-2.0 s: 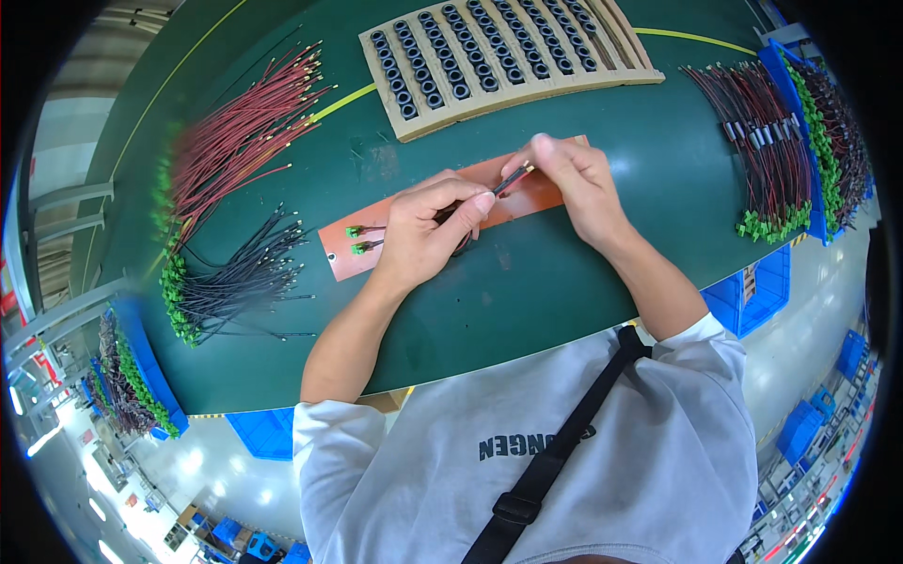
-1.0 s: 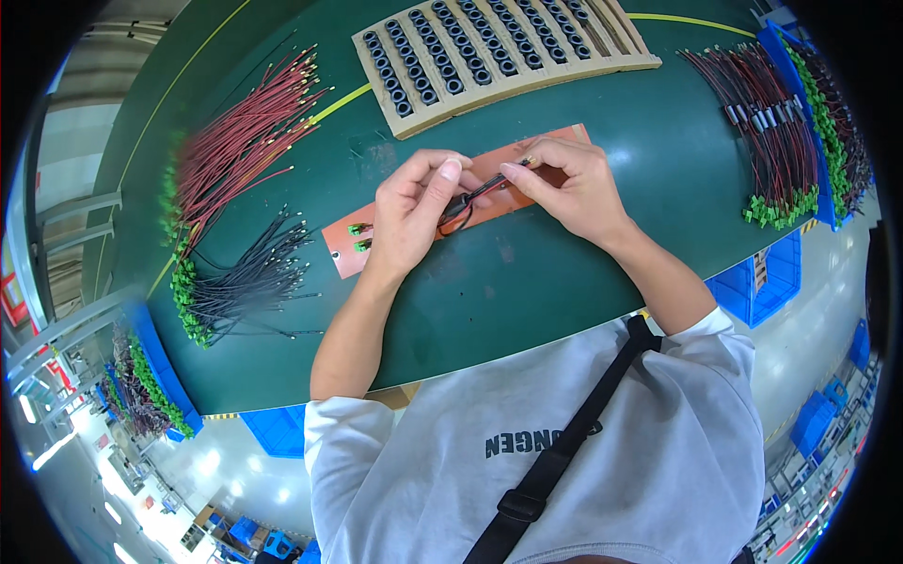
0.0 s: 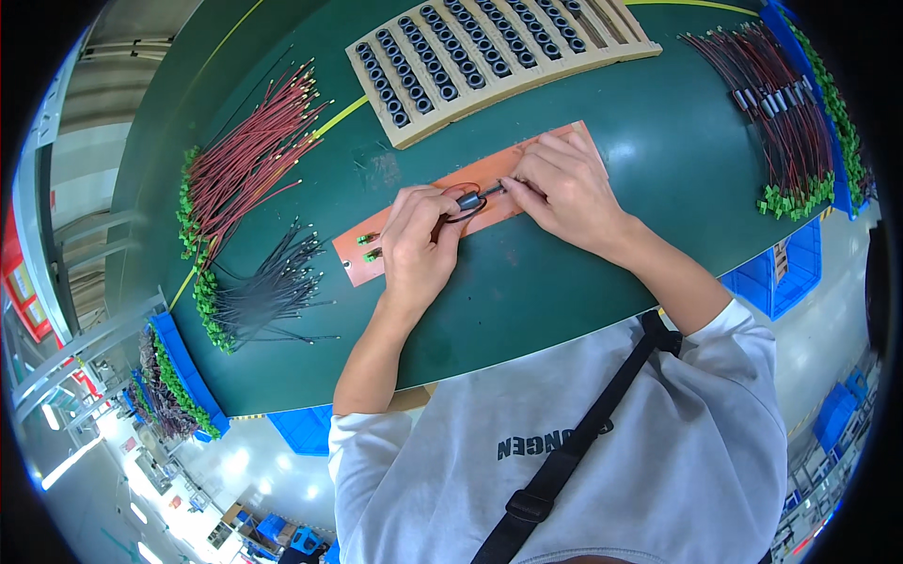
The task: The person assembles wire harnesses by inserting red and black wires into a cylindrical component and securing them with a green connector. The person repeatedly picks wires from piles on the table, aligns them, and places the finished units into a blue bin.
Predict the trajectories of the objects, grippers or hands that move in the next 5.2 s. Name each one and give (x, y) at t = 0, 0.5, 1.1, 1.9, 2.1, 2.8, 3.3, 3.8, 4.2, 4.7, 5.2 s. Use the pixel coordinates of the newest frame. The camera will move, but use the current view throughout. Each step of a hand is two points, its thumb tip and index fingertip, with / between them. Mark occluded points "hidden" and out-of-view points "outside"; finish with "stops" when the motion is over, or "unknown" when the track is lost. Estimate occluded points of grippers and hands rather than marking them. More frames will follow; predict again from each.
red and black wire harness with ferrite core: (470, 202) (480, 195) (485, 193) (486, 192) (482, 192) (510, 169) (538, 169) (485, 189) (491, 189) (489, 193) (473, 190)
left hand: (463, 208)/(455, 204) (475, 206)/(466, 176) (485, 203)/(466, 170) (480, 208)/(480, 174) (481, 208)/(481, 174) (528, 168)/(535, 154) (533, 172)/(538, 174) (478, 166)/(475, 156) (482, 196)/(478, 180) (480, 201)/(482, 182) (482, 203)/(475, 179)
right hand: (513, 180)/(527, 179) (523, 178)/(539, 175) (540, 166)/(552, 167) (563, 157)/(582, 165) (561, 158)/(582, 166) (559, 156)/(580, 164) (556, 161)/(571, 168) (556, 142)/(581, 156) (555, 143)/(584, 160) (558, 145)/(588, 162) (549, 143)/(562, 148)

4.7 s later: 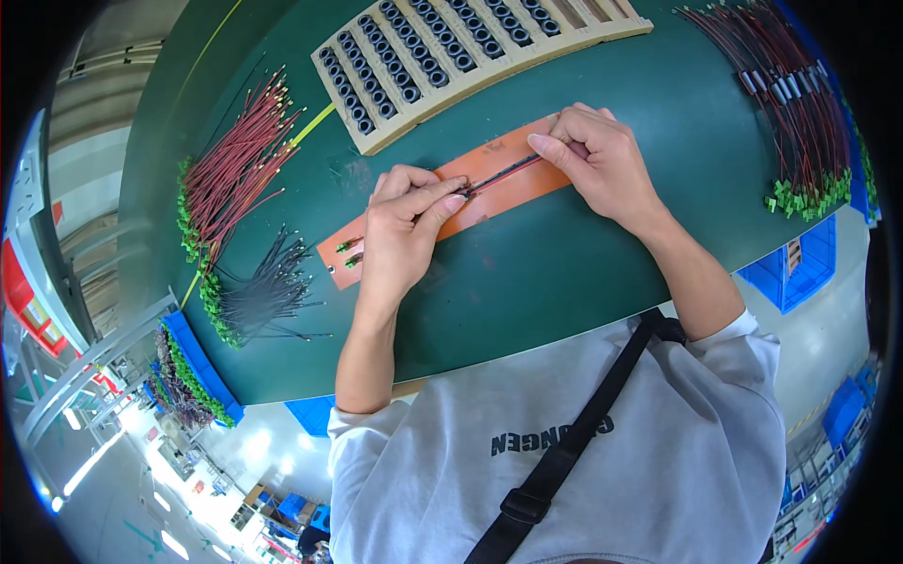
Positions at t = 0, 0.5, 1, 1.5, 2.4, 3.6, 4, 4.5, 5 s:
red and black wire harness with ferrite core: (463, 192) (446, 190) (444, 195) (448, 205) (437, 198) (430, 208) (446, 209) stops
left hand: (456, 199)/(458, 179) (458, 202)/(449, 178) (453, 209)/(454, 170) (462, 219)/(461, 184) (448, 208)/(446, 170) (426, 214)/(448, 196) (446, 219)/(463, 201) (458, 216)/(468, 187) (463, 221)/(462, 183)
right hand: (535, 138)/(571, 155) (522, 138)/(540, 141) (518, 111)/(507, 130) (493, 122)/(479, 135) (511, 113)/(485, 129) (498, 145)/(476, 167) (517, 121)/(486, 163) (503, 121)/(474, 140) (515, 113)/(484, 136)

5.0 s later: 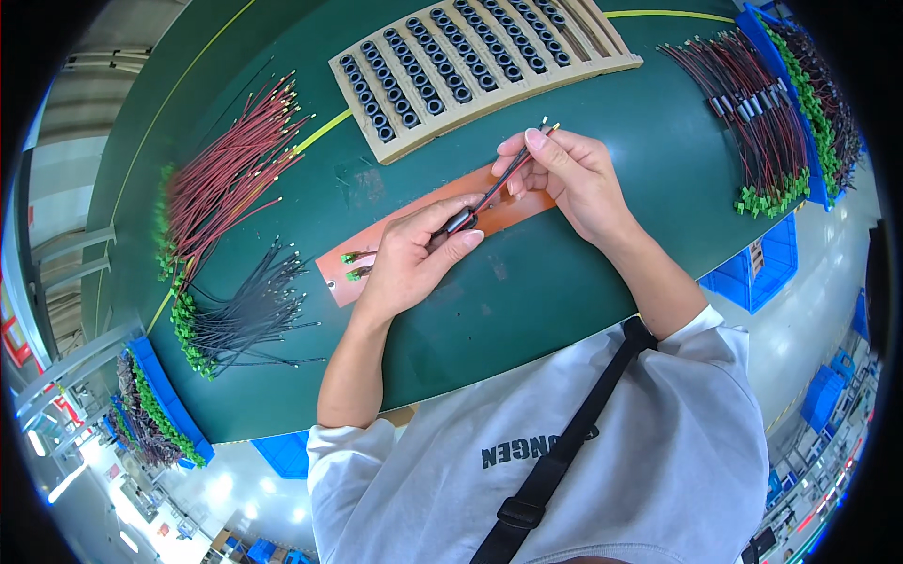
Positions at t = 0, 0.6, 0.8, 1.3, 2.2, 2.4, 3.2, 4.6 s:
red and black wire harness with ferrite core: (460, 220) (466, 199) (450, 204) (456, 206) (586, 97) (829, 131) (783, 93) (784, 96)
left hand: (476, 235)/(474, 200) (450, 216)/(440, 195) (442, 212)/(433, 196) (440, 216)/(441, 217) (477, 316)/(492, 324) (498, 300)/(514, 300) (486, 274)/(502, 263) (489, 272)/(502, 263)
right hand: (536, 132)/(503, 152) (475, 212)/(466, 174) (463, 200)/(460, 178) (470, 207)/(472, 189) (610, 148)/(584, 117) (829, 152)/(822, 135) (784, 90)/(784, 77) (784, 104)/(788, 98)

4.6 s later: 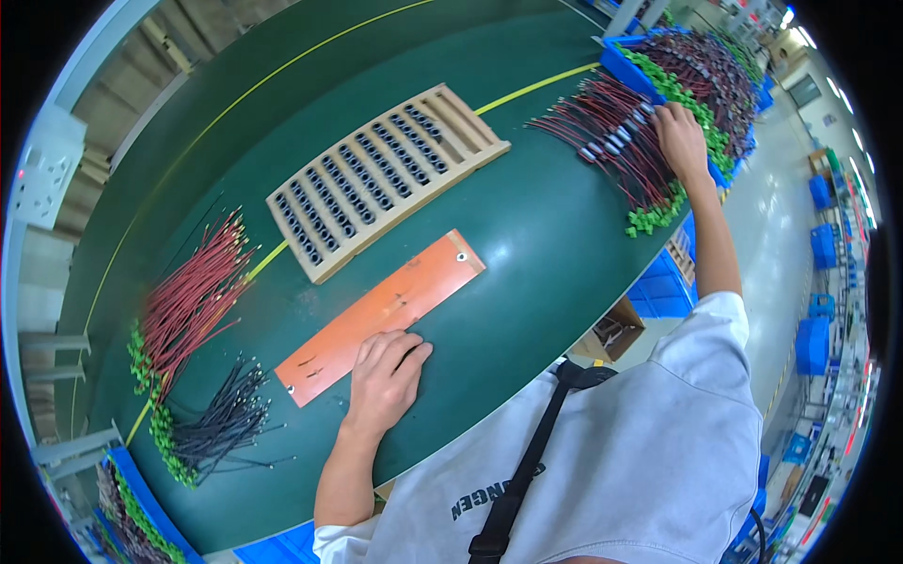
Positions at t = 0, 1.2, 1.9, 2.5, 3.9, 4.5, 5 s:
red wire with green connector: hidden (180, 303) (103, 357) (174, 369) (309, 264) (318, 270) (314, 295)
black wire with green connector: hidden hidden hidden (210, 414) (317, 271) (319, 271) (312, 302)
red wire with green connector: hidden hidden hidden hidden hidden (325, 347) (318, 317)
left hand: (419, 358)/(426, 348) (190, 298)/(191, 279) (83, 392)/(82, 383) (203, 411)/(198, 405) (307, 285)/(324, 287) (315, 291)/(321, 278) (253, 330)/(242, 309)
right hand: (655, 118)/(658, 111) (448, 122)/(458, 119) (445, 123)/(454, 118) (447, 120)/(457, 115) (333, 237)/(334, 257) (350, 204)/(336, 214) (345, 216)/(331, 224)

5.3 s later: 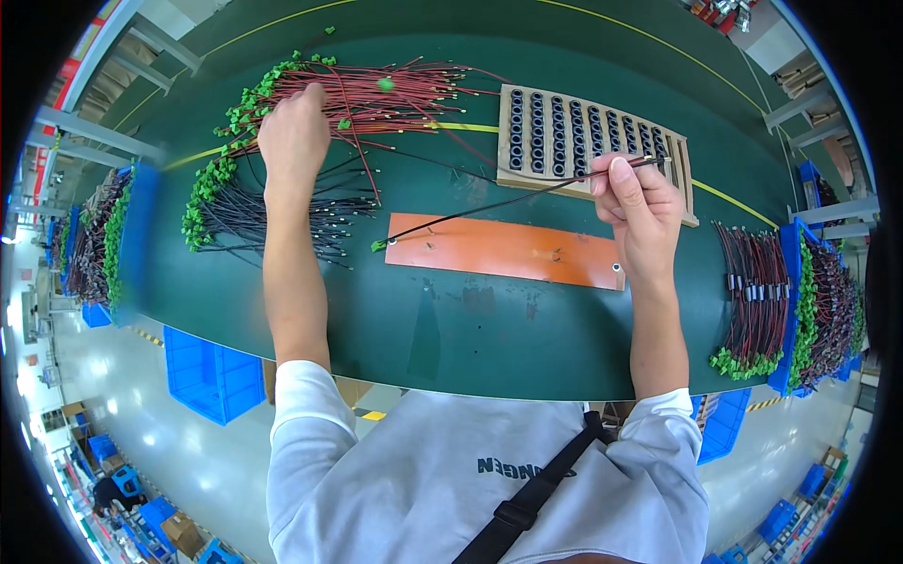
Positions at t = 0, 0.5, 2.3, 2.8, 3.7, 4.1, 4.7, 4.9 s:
red wire with green connector: (522, 197) (543, 188) (548, 190) (586, 188) (520, 222) (518, 233) (524, 229) (523, 228)
black wire with green connector: (515, 200) (540, 191) (547, 191) (585, 192) (517, 226) (517, 235) stops
dark cylindrical ferrite core: hidden hidden (582, 180) (546, 194) (487, 227) (483, 237) stops
left hand: (318, 114)/(322, 104) (513, 180)/(527, 156) (532, 198)/(537, 193) (517, 196)/(524, 188) (409, 229)/(412, 209) (418, 237)/(420, 225) (417, 243)/(415, 226) (416, 261)/(414, 240)
right hand: (617, 163)/(590, 164) (586, 174)/(565, 178) (607, 169)/(570, 163) (576, 180)/(546, 162) (502, 217)/(479, 209) (498, 225)/(476, 220) stops

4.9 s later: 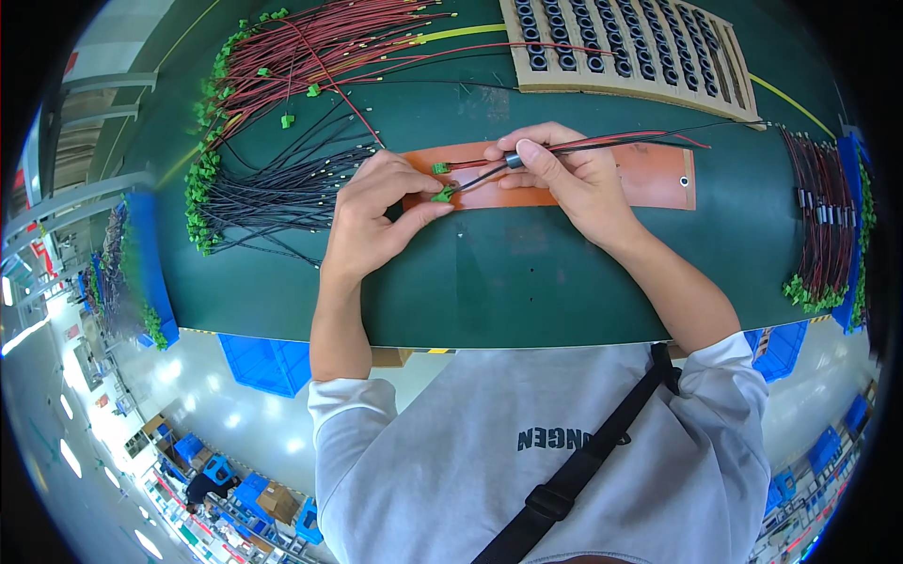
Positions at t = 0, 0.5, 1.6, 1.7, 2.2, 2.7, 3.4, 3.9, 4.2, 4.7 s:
red wire with green connector: (567, 144) (566, 144) (562, 153) (566, 154) (402, 110) (386, 126) (449, 73) (454, 82) (451, 89) (458, 92)
black wire with green connector: (567, 149) (566, 150) (565, 158) (569, 158) (414, 120) (387, 130) (453, 75) (459, 83) (458, 89) (464, 93)
dark cylindrical ferrite core: (514, 161) (514, 160) (509, 170) (507, 173) (505, 186) (500, 177) (500, 174) (503, 161) stops
left hand: (441, 204)/(433, 179) (425, 193)/(429, 165) (447, 196)/(443, 153) (444, 196)/(441, 151) (434, 174)/(467, 132) (303, 124)/(308, 94) (453, 166)/(448, 156) (449, 170)/(437, 162) (449, 180)/(436, 172) (461, 187)/(449, 182)
right hand: (528, 143)/(504, 145) (527, 147)/(505, 147) (516, 160)/(499, 161) (511, 164)/(497, 167) (486, 188)/(491, 179) (493, 192)/(488, 178) (498, 156)/(490, 163) (503, 136)/(501, 154) stops

